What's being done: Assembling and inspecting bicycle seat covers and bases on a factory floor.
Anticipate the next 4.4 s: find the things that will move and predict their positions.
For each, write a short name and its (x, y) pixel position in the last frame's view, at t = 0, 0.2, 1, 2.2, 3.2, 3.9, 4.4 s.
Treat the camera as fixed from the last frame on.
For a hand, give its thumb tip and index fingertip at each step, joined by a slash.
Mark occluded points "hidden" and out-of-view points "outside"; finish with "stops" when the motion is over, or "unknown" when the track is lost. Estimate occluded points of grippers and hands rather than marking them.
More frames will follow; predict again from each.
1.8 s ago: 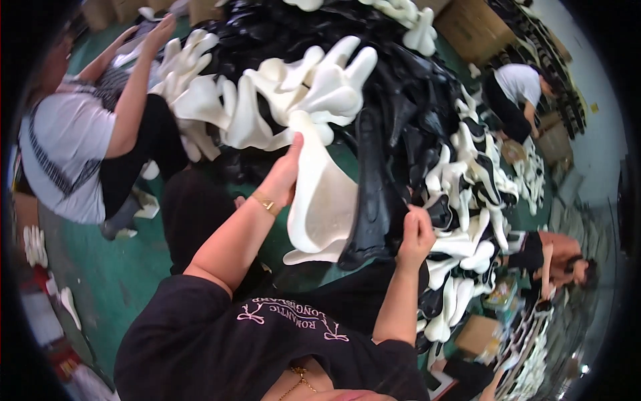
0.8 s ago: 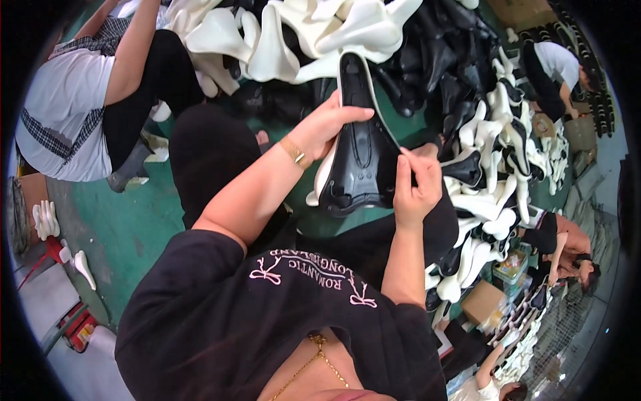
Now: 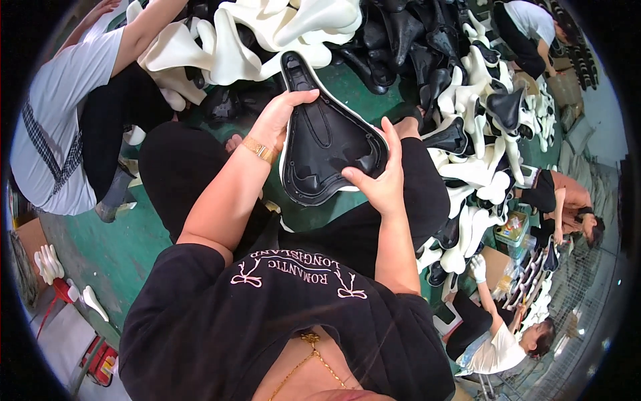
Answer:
white foam saddle pad: (325, 142) (331, 140) (349, 123) hidden hidden hidden hidden
black plastic saddle base: (325, 140) (333, 139) (351, 120) hidden hidden hidden hidden
white foam saddle pad: (320, 14) (320, 14) (320, 14) (319, 18) (382, 135) (331, 155) (325, 133)
black plastic saddle base: hidden hidden hidden (375, 40) (433, 126) (377, 104) (377, 144)
left hand: (315, 93)/(321, 99) (324, 97)/(333, 105) (337, 122)/(333, 104) (278, 20)/(297, 40) (349, 141)/(360, 114) (325, 127)/(327, 117) (318, 82)/(337, 97)
right hand: (344, 170)/(385, 121) (358, 156)/(389, 126) (365, 152)/(368, 134) (375, 52)/(378, 52) (467, 149)/(451, 118) (374, 144)/(380, 132) (418, 164)/(427, 151)

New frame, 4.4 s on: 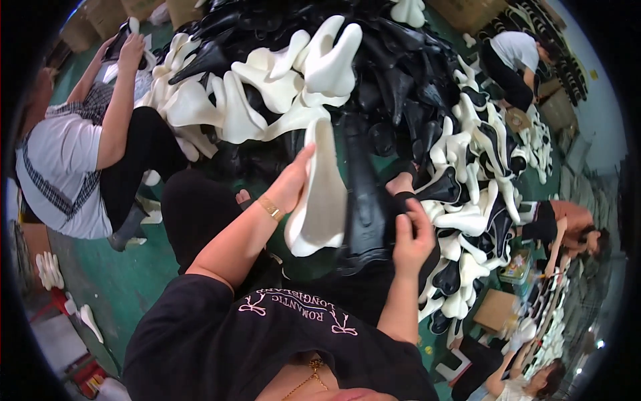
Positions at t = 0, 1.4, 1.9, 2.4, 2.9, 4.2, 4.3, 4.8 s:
white foam saddle pad: (319, 192) (323, 204) (332, 202) (488, 272) hidden hidden hidden hidden
black plastic saddle base: (365, 200) (325, 202) (333, 200) (498, 271) hidden hidden hidden hidden
white foam saddle pad: (337, 62) (337, 62) (337, 62) (337, 62) (337, 62) (319, 174) (315, 182) (313, 200)
black plastic saddle base: hidden hidden hidden hidden hidden (368, 175) (352, 182) (341, 188)
left hand: (313, 147)/(332, 159) (326, 173)/(325, 170) (323, 167)/(323, 159) (333, 165)/(335, 164) (323, 129)/(317, 122) (302, 121)/(319, 126) (306, 128)/(324, 130) (307, 135)/(337, 141)
right hand: (403, 216)/(411, 204) (361, 197)/(362, 190) (358, 217)/(367, 199) (491, 285)/(484, 280) (397, 166)/(399, 162) (406, 182)/(405, 176) (393, 189)/(392, 184) (381, 195)/(380, 189)

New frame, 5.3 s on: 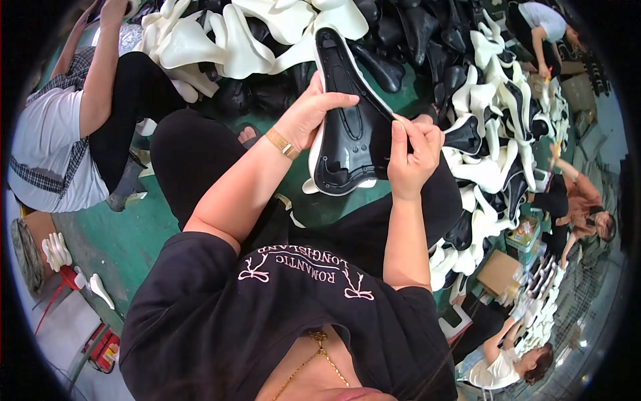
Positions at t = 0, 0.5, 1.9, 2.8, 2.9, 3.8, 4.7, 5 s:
white foam saddle pad: (297, 55) (297, 55) (304, 53) (339, 126) (343, 125) (339, 130) (346, 116) (360, 125)
black plastic saddle base: (382, 70) (382, 70) (375, 68) (437, 116) (445, 122) (350, 107) (364, 119) (389, 133)
left hand: (355, 98)/(347, 75) (342, 95)/(342, 75) (287, 70)/(290, 70) (304, 71)/(330, 76) (300, 68)/(331, 71) (301, 64)/(335, 70) (335, 100)/(335, 80) (347, 107)/(349, 88)
right hand: (393, 124)/(396, 117) (385, 142)/(386, 121) (385, 70)/(382, 74) (444, 151)/(436, 126) (443, 153)/(436, 127) (354, 166)/(361, 134) (372, 156)/(392, 133) (365, 151)/(369, 135)

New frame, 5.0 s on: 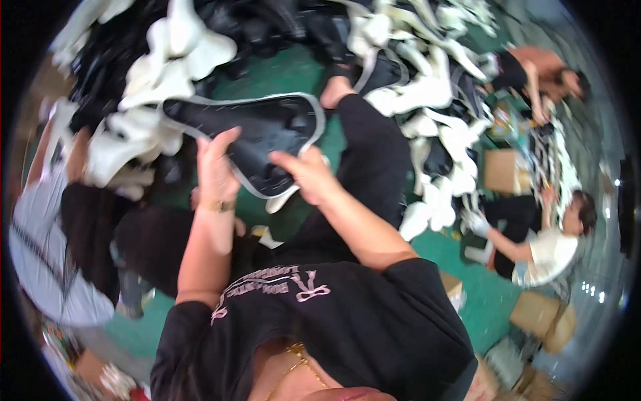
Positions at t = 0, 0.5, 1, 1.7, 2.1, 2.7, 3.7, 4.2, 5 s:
white foam saddle pad: (255, 135) (461, 156) hidden hidden hidden hidden hidden hidden hidden
black plastic saddle base: (257, 133) (481, 160) hidden hidden hidden hidden hidden hidden hidden
assembled black and white saddle: hidden hidden hidden (358, 2) (358, 5) outside hidden hidden hidden
assembled black and white saddle: hidden hidden hidden (410, 8) (413, 8) (421, 2) stops
black plastic saddle base: hidden hidden hidden hidden hidden outside (347, 2) (276, 19) (255, 6)
black plastic saddle base: hidden hidden hidden hidden hidden (348, 9) (350, 17) outside hidden
left hand: (236, 128)/(231, 110) (259, 136)/(265, 131) (251, 82)/(254, 83) (343, 3)/outside outside outside outside outside (214, 3)/outside
right hand: (276, 154)/(275, 136) (463, 154)/(454, 146) (372, 91)/(368, 91) (364, 60)/(357, 66) (375, 50)/(372, 52) (397, 20)/(392, 23) (347, 21)/(347, 31) (303, 18)/(301, 18) (384, 22)/(387, 17)

